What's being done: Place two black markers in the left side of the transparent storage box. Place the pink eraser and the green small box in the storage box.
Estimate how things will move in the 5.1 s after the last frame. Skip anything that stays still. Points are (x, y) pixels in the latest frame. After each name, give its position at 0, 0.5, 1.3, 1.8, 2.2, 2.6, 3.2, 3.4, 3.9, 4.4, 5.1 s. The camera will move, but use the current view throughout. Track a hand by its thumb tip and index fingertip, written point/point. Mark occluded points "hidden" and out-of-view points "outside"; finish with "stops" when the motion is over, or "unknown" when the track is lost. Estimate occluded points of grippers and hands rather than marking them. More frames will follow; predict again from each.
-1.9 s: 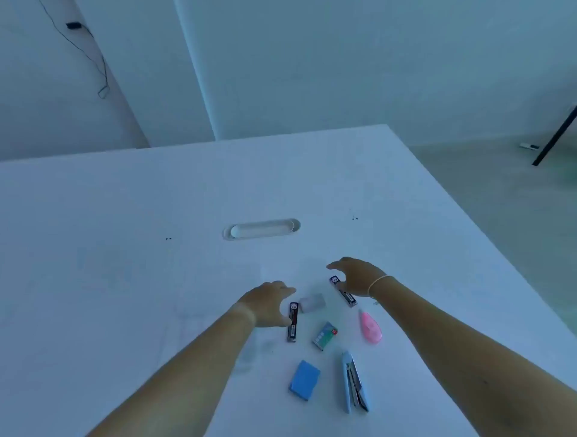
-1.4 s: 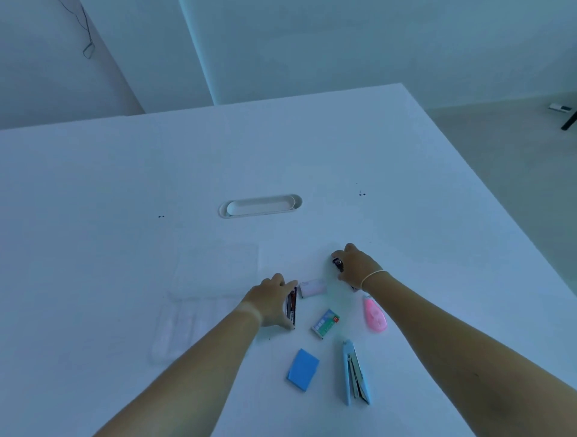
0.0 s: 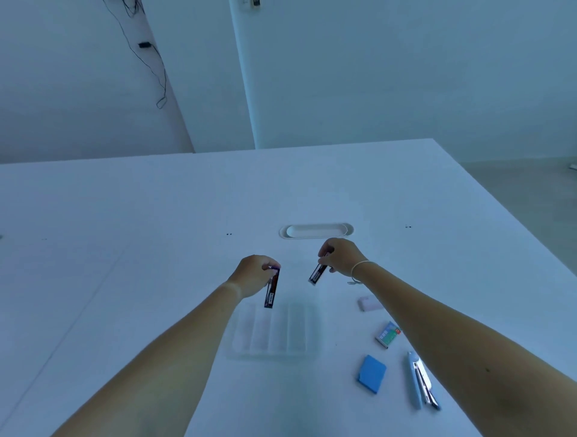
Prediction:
black marker: (271, 287) (234, 308) (246, 336) stops
black marker: (319, 270) (264, 287) (250, 305) (250, 328) stops
pink eraser: (370, 304) (370, 304) (370, 304) (370, 304) (370, 304) (370, 304) (370, 304) (370, 304) (368, 309) (295, 289) (262, 332)
small green box: (388, 334) (388, 334) (388, 334) (388, 334) (388, 334) (388, 334) (392, 327) (397, 319) (399, 312) (346, 289) (285, 295)
left hand: (271, 271)/(278, 271) (231, 291)/(240, 291) (224, 300)/(233, 295) (232, 293)/(240, 290) (284, 291)/(292, 289) (341, 310)/(348, 307) (357, 300)/(370, 292) (360, 299)/(383, 291) (365, 316)/(372, 296) (289, 295)/(299, 276) (257, 344)/(264, 318)
right hand: (322, 260)/(321, 257) (270, 273)/(262, 271) (253, 291)/(250, 289) (271, 299)/(263, 297) (347, 303)/(338, 300) (400, 328)/(398, 320) (389, 335)/(394, 318) (394, 326)/(400, 309) (395, 318)/(401, 301) (343, 297)/(346, 278) (283, 304)/(286, 283)

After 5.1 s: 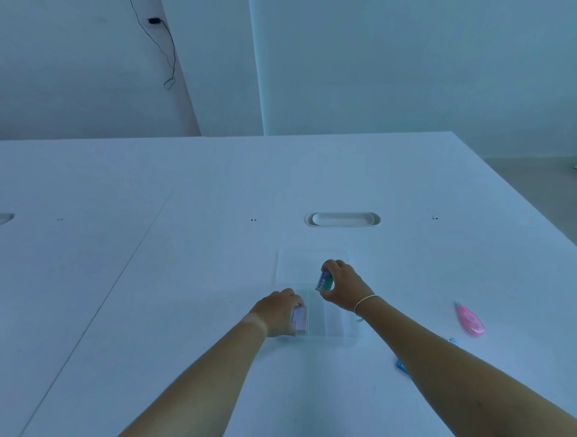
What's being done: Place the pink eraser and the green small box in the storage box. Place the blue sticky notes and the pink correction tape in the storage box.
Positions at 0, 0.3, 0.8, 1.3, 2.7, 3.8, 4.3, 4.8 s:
small green box: (325, 281) (323, 285) (305, 291) (300, 299) stops
blue sticky notes: (401, 367) (401, 367) (401, 367) (401, 367) (401, 367) (387, 328) (317, 301) (317, 308)
pink correction tape: (470, 320) (470, 320) (470, 320) (470, 320) (470, 320) (440, 301) (349, 287) (334, 306)
left hand: (296, 329)/(301, 303) (297, 333)/(300, 305) (288, 325)/(285, 283) (290, 333)/(286, 286) (409, 375)/(411, 330) (395, 340)/(396, 307) (321, 314)/(322, 281) (318, 320)/(316, 294)
right hand: (321, 290)/(323, 270) (320, 293)/(321, 273) (300, 300)/(301, 280) (296, 305)/(294, 287) (450, 334)/(448, 311) (449, 307)/(441, 299) (353, 295)/(346, 288) (334, 308)/(332, 298)

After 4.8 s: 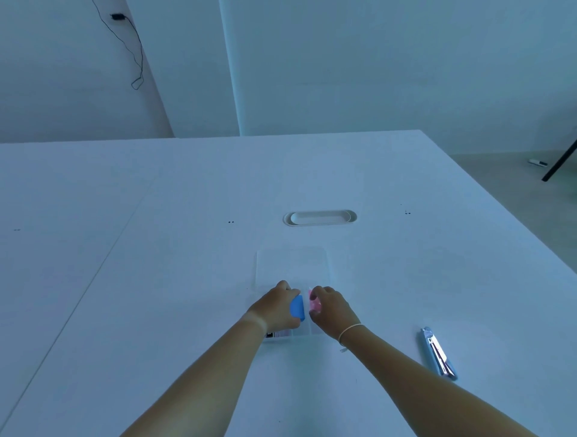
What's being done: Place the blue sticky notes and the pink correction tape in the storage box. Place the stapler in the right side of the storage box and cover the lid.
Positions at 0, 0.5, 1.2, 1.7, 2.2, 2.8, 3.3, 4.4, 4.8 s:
light blue stapler: (438, 353) (438, 353) (438, 353) (418, 341) (398, 328) (330, 302) (330, 293) (335, 307) (335, 307)
left hand: (299, 319)/(297, 293) (301, 317)/(298, 297) (298, 319)/(298, 290) (302, 325)/(302, 296) (293, 327)/(293, 298) (273, 316)/(272, 289) (269, 323)/(266, 295) (266, 292)/(267, 276) (265, 269)/(263, 273)
right hand: (315, 306)/(313, 296) (307, 308)/(312, 297) (328, 304)/(332, 299) (420, 332)/(426, 320) (391, 314)/(397, 311) (325, 290)/(331, 286) (323, 293)/(333, 288) (336, 277)/(335, 273) (335, 271)/(334, 275)

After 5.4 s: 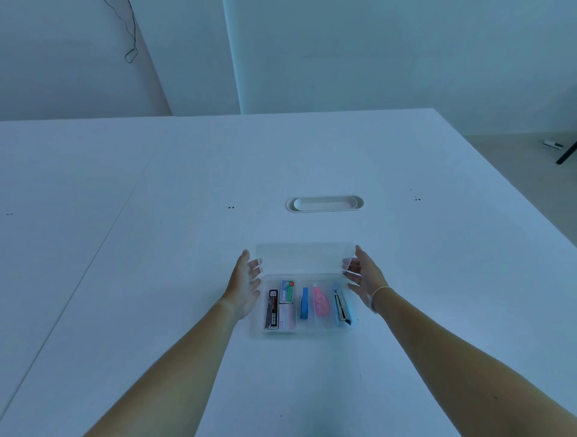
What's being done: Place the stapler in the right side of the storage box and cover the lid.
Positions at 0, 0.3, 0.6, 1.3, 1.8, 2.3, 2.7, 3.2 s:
transparent storage box with hinged lid: (303, 296) (305, 305) (305, 307) (305, 309) (306, 309) (304, 304) (301, 294) (301, 290)
left hand: (250, 252)/(263, 260) (270, 277)/(264, 272) (278, 311)/(263, 281) (277, 316)/(261, 283) (276, 319)/(261, 285) (277, 316)/(259, 284) (277, 306)/(259, 276) (276, 302)/(259, 272)
right hand: (352, 249)/(339, 263) (343, 276)/(336, 271) (341, 308)/(341, 281) (334, 318)/(346, 285) (333, 317)/(346, 284) (333, 311)/(343, 280) (330, 301)/(340, 271) (330, 297)/(340, 268)

